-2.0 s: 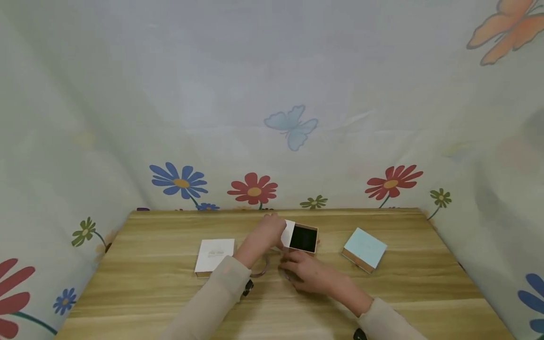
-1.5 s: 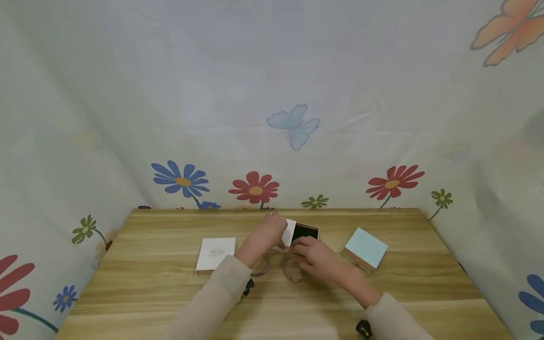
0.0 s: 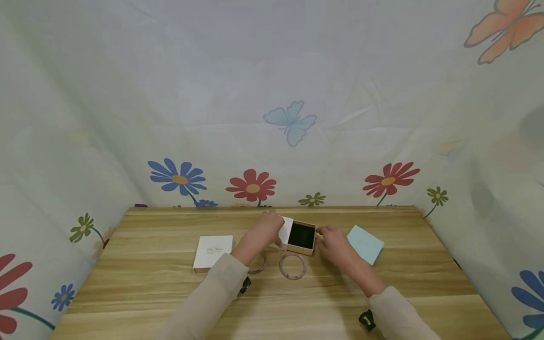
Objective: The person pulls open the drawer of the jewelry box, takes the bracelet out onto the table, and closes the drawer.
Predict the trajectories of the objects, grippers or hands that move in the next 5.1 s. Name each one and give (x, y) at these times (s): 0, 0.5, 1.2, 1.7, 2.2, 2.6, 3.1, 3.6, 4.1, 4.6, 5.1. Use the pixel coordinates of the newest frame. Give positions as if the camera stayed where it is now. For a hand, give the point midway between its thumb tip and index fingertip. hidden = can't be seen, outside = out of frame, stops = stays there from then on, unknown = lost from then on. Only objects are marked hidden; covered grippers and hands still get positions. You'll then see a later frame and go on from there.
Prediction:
white jewelry box with drawer: (292, 234) (291, 234) (289, 233) (289, 233) (288, 233) (288, 233) (287, 232) (286, 233) (285, 232) (284, 232) (280, 230)
right hand: (312, 234) (311, 240) (306, 239) (305, 239) (305, 238) (303, 238) (300, 238) (298, 237) (296, 237) (293, 236) (285, 232)

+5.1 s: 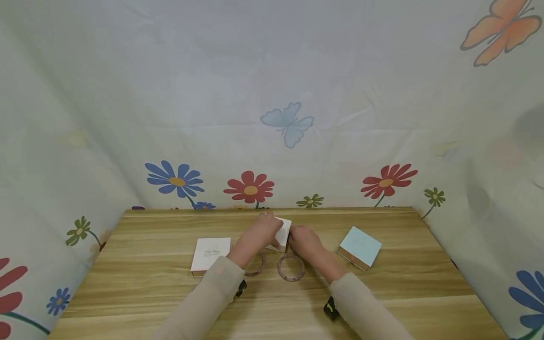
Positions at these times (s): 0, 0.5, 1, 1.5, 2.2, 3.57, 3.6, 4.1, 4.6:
left hand: (274, 238) (274, 237) (274, 238) (275, 237) (277, 238) (277, 232) (278, 232) (285, 236) (290, 244)
right hand: (283, 234) (283, 232) (285, 238) (296, 244) (298, 251) (296, 255) (296, 255) (298, 256) (303, 257)

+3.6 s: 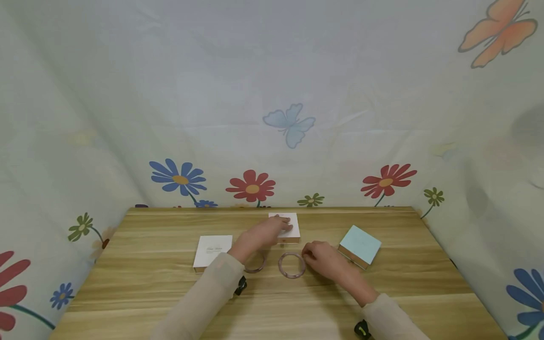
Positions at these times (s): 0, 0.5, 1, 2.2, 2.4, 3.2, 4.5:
left hand: (279, 231) (285, 234) (291, 242) (303, 256) (305, 255) (313, 255) (339, 250)
right hand: (297, 253) (298, 254) (303, 255) (325, 259) (328, 259) (337, 264) (344, 268)

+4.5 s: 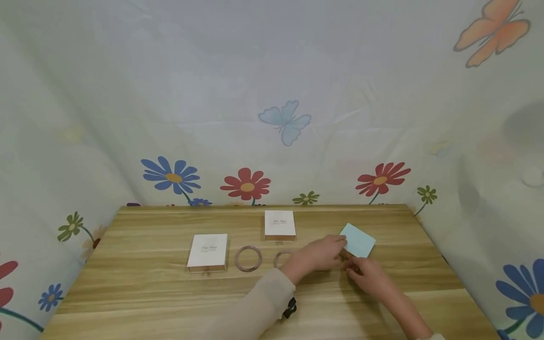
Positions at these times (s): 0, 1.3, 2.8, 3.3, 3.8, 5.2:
light blue jewelry box with drawer: (355, 243) (348, 245) (336, 235) (331, 235) (328, 237) (325, 243)
left hand: (334, 248) (338, 249) (327, 239) stops
right hand: (338, 266) (343, 265) (337, 246) (332, 248) (330, 251) (333, 242)

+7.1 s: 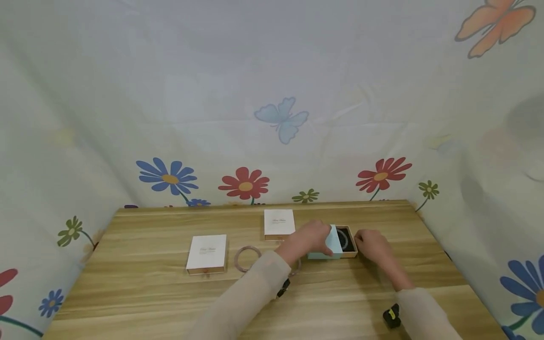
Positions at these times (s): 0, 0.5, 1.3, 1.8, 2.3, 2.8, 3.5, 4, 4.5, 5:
right hand: (348, 239) (354, 238) (358, 236) (354, 230) (341, 233) (333, 233) stops

